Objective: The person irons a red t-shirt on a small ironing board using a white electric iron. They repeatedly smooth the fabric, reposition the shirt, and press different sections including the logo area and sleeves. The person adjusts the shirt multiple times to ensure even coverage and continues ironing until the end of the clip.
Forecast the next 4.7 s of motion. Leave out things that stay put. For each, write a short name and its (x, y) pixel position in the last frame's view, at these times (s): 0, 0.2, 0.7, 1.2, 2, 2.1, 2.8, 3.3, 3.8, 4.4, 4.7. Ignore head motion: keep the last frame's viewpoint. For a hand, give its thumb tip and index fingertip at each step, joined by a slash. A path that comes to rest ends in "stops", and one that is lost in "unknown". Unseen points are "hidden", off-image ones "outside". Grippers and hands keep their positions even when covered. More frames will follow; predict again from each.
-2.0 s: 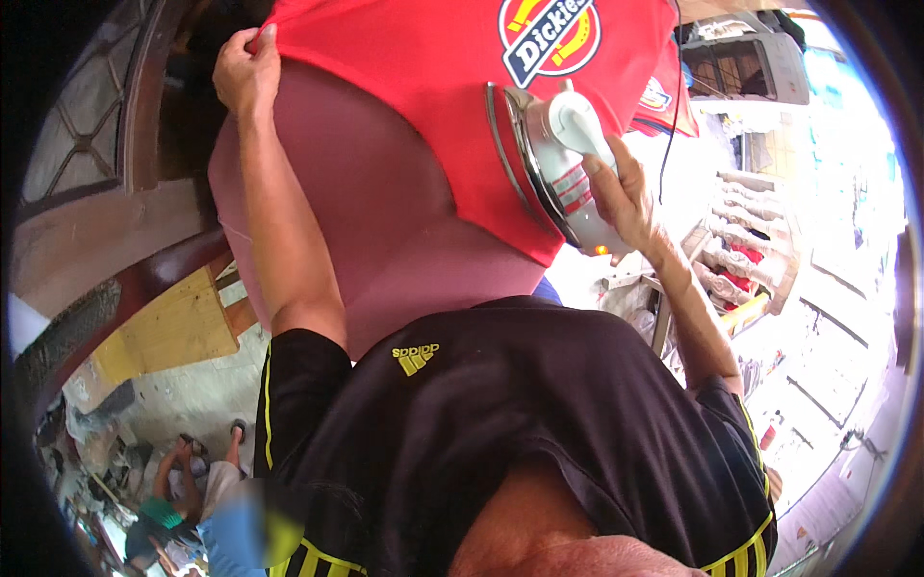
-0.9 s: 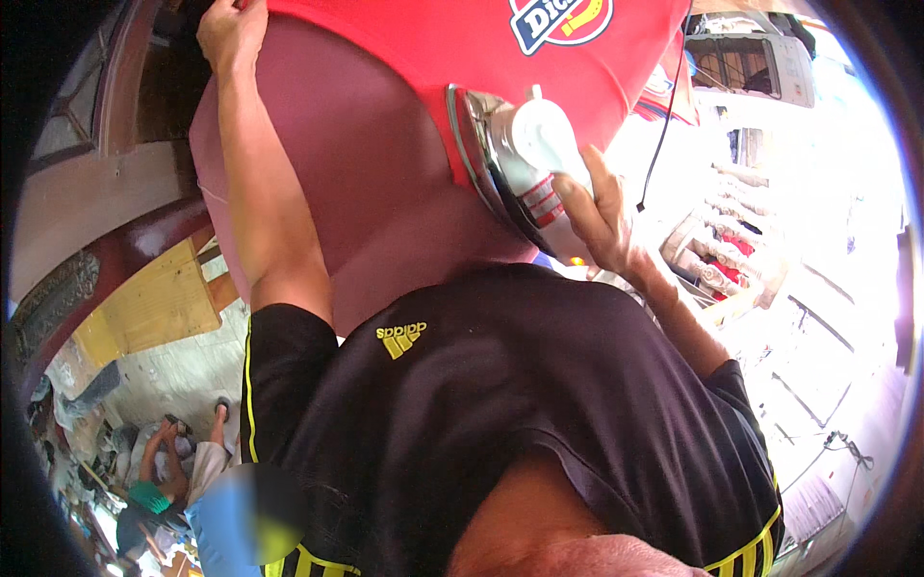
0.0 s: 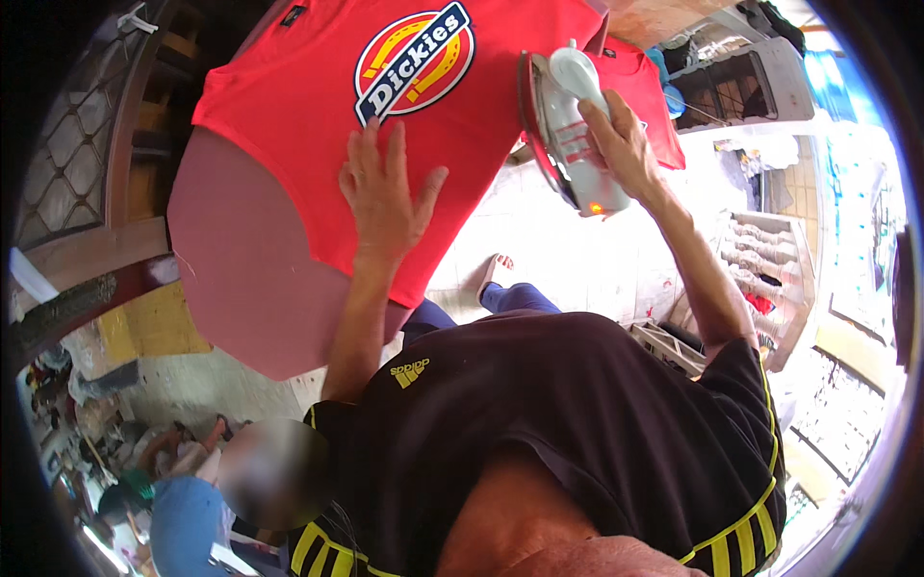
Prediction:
white electric iron: (575, 130) (538, 123) (553, 61) outside outside outside outside outside (541, 7) (532, 55) (516, 104)
red sleeveless Dickies shirt: (404, 94) (405, 98) (415, 80) (415, 80) (428, 100) (429, 106) (424, 105) (420, 95) stops
left hand: (431, 169)/(390, 125) (417, 189)/(373, 151) (399, 200)/(357, 168) (482, 65)/(458, 54) outside outside outside outside (354, 17)/(312, 7) (343, 190)/(287, 227) (338, 206)/(287, 239)
right hand: (580, 108)/(590, 122) (555, 90)/(556, 104) (565, 20)/(559, 35) outside outside outside outside outside outside (575, 62)/(543, 34) (559, 113)/(534, 85)

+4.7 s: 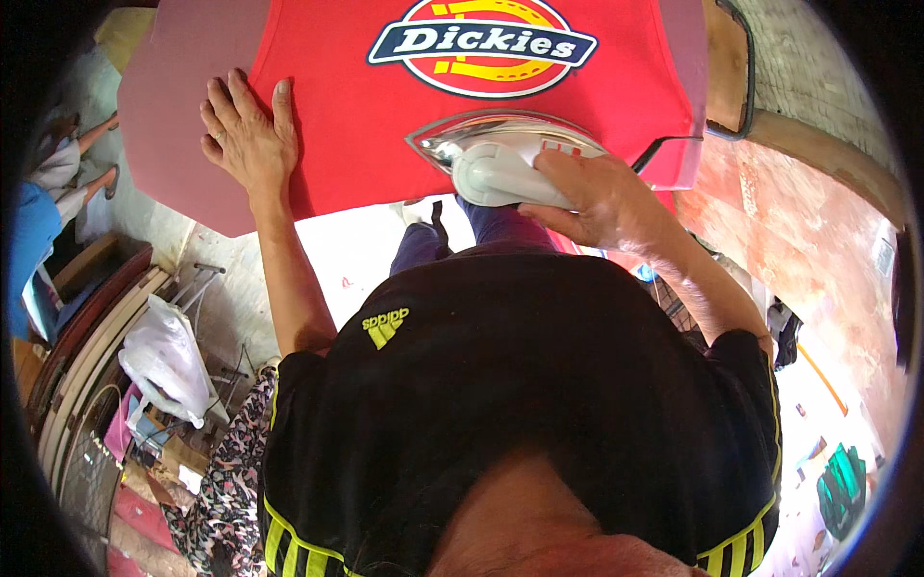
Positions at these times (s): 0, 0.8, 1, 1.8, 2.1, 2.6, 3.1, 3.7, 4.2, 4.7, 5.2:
white electric iron: (513, 162) (732, 102) (737, 81) (723, 69) (739, 86) stops
red sleeveless Dickies shirt: (476, 65) (476, 65) (476, 65) (479, 43) (479, 45) (473, 27) (472, 85) (454, 95) (457, 108) (477, 105) (473, 118)
left hand: (292, 83)/(234, 71) (262, 90)/(226, 80) (251, 97)/(222, 93) (257, 93)/(227, 87) (250, 129)/(222, 132) (238, 130)/(238, 142) (263, 218)/(253, 216) outside outside outside outside
right hand: (528, 214)/(541, 172) (762, 88)/(756, 93) (758, 58)/(754, 66) (747, 57)/(761, 46) (678, 139)/(694, 129) (672, 128)/(677, 134) (665, 200)/(674, 193) outside outside outside outside

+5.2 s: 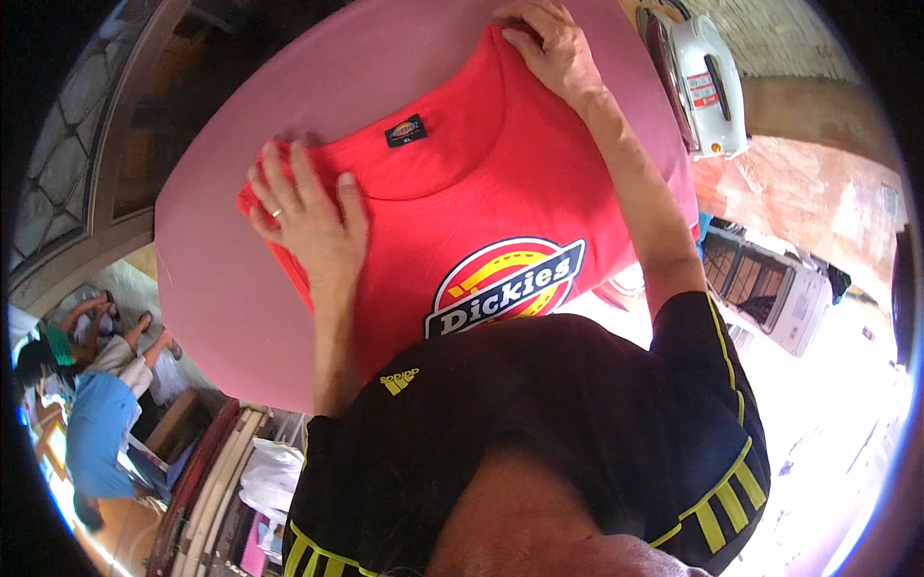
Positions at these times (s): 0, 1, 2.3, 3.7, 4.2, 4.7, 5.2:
red sleeveless Dickies shirt: (484, 238) (517, 248) (476, 243) (467, 251) (471, 232) stops
left hand: (359, 171)/(310, 136) (552, 105)/(537, 48) (302, 160)/(272, 132) (350, 362)/(332, 368) (385, 296)/(339, 288) (379, 295)/(337, 287) (370, 309)/(331, 300)
right hand: (508, 35)/(506, 13) (653, 199)/(664, 188) (482, 149)/(460, 100) (274, 202)/(238, 165) (272, 189)/(236, 152) (485, 151)/(454, 108) (606, 143)/(610, 108)

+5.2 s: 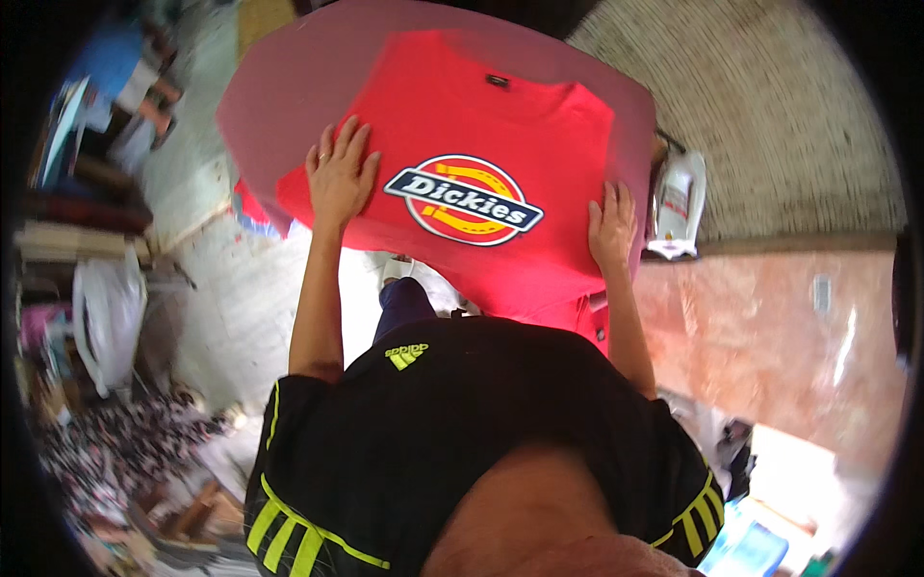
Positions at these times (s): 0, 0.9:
red sleeveless Dickies shirt: (469, 176) (479, 198)
left hand: (375, 154)/(364, 126) (591, 139)/(598, 108)
right hand: (592, 205)/(608, 184) (689, 197)/(710, 197)

